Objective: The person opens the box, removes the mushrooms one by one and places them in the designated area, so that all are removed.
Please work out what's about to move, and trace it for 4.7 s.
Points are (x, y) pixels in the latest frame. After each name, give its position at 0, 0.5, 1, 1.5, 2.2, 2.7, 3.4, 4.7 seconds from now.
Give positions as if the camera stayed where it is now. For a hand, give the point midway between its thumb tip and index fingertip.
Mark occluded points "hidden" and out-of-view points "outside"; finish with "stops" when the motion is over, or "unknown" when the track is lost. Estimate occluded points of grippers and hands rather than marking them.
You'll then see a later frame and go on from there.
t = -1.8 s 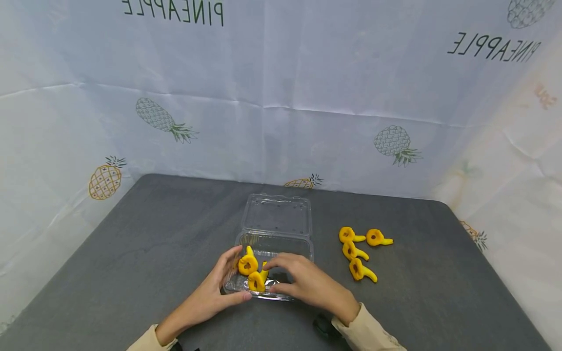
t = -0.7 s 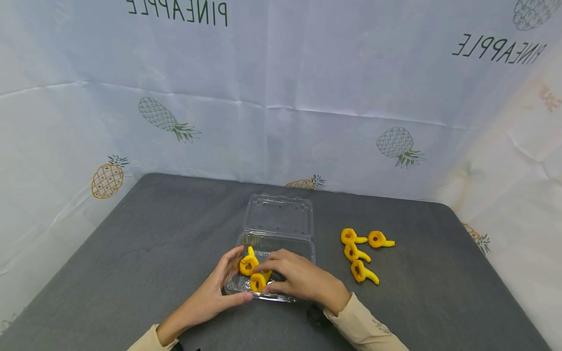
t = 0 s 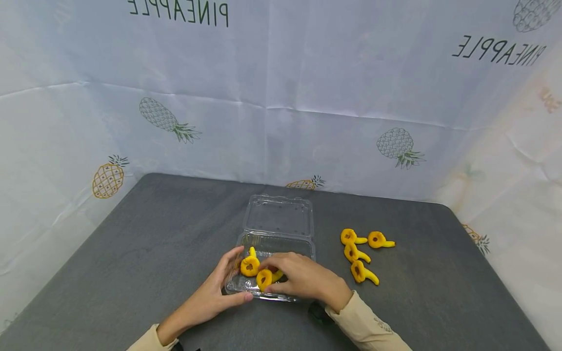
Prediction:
yellow toy mushroom: (266, 279) (273, 276) (277, 270) (285, 264) (298, 260) (309, 262) (326, 257) (372, 248)
right hand: (260, 285) (266, 284) (270, 277) (278, 272) (292, 267) (301, 270) (321, 265) (367, 252)

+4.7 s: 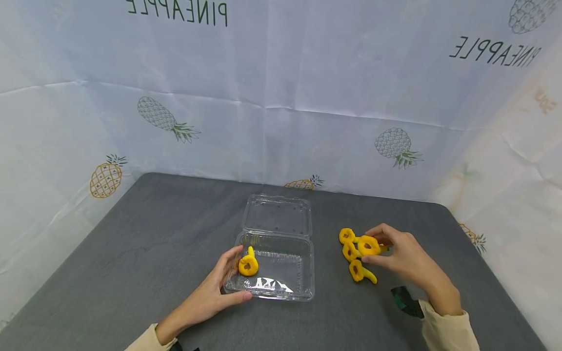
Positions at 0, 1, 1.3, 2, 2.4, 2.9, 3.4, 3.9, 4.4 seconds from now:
yellow toy mushroom: (370, 247) (383, 256) stops
right hand: (365, 251) (381, 261) (382, 264) (380, 263) (381, 262) (381, 261) (381, 257) (375, 250) (363, 247)

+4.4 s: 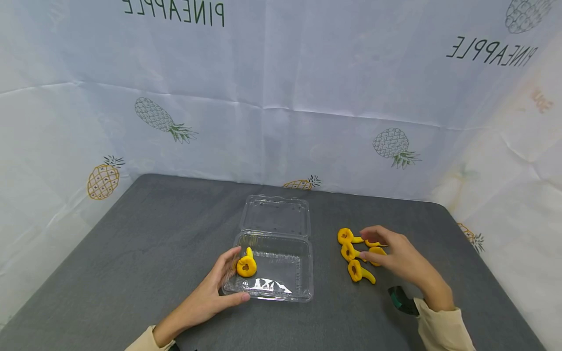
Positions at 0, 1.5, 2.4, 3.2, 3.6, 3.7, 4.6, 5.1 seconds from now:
yellow toy mushroom: (247, 265) (247, 265) (247, 265) (247, 265) (246, 268) (246, 270) (244, 279) (248, 280)
right hand: (361, 247) (305, 266) (267, 271) (251, 271) (249, 272) (249, 274) (243, 285) (246, 285)

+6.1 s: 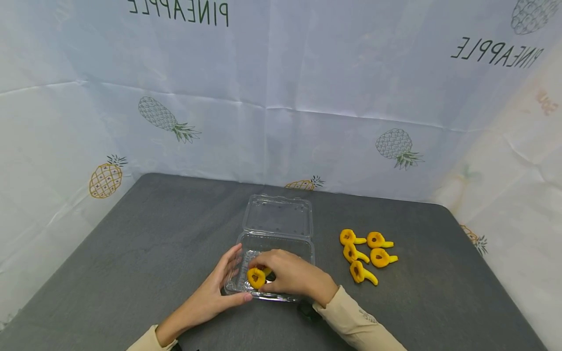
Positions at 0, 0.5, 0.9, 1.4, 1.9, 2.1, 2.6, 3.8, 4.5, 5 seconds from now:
yellow toy mushroom: (257, 277) (267, 270) (278, 268) (290, 266) (300, 269) (306, 273) (324, 275) (370, 270) (384, 271) (388, 274)
right hand: (252, 284) (261, 277) (271, 275) (284, 272) (293, 275) (298, 279) (316, 282) (365, 275) (379, 278) (383, 282)

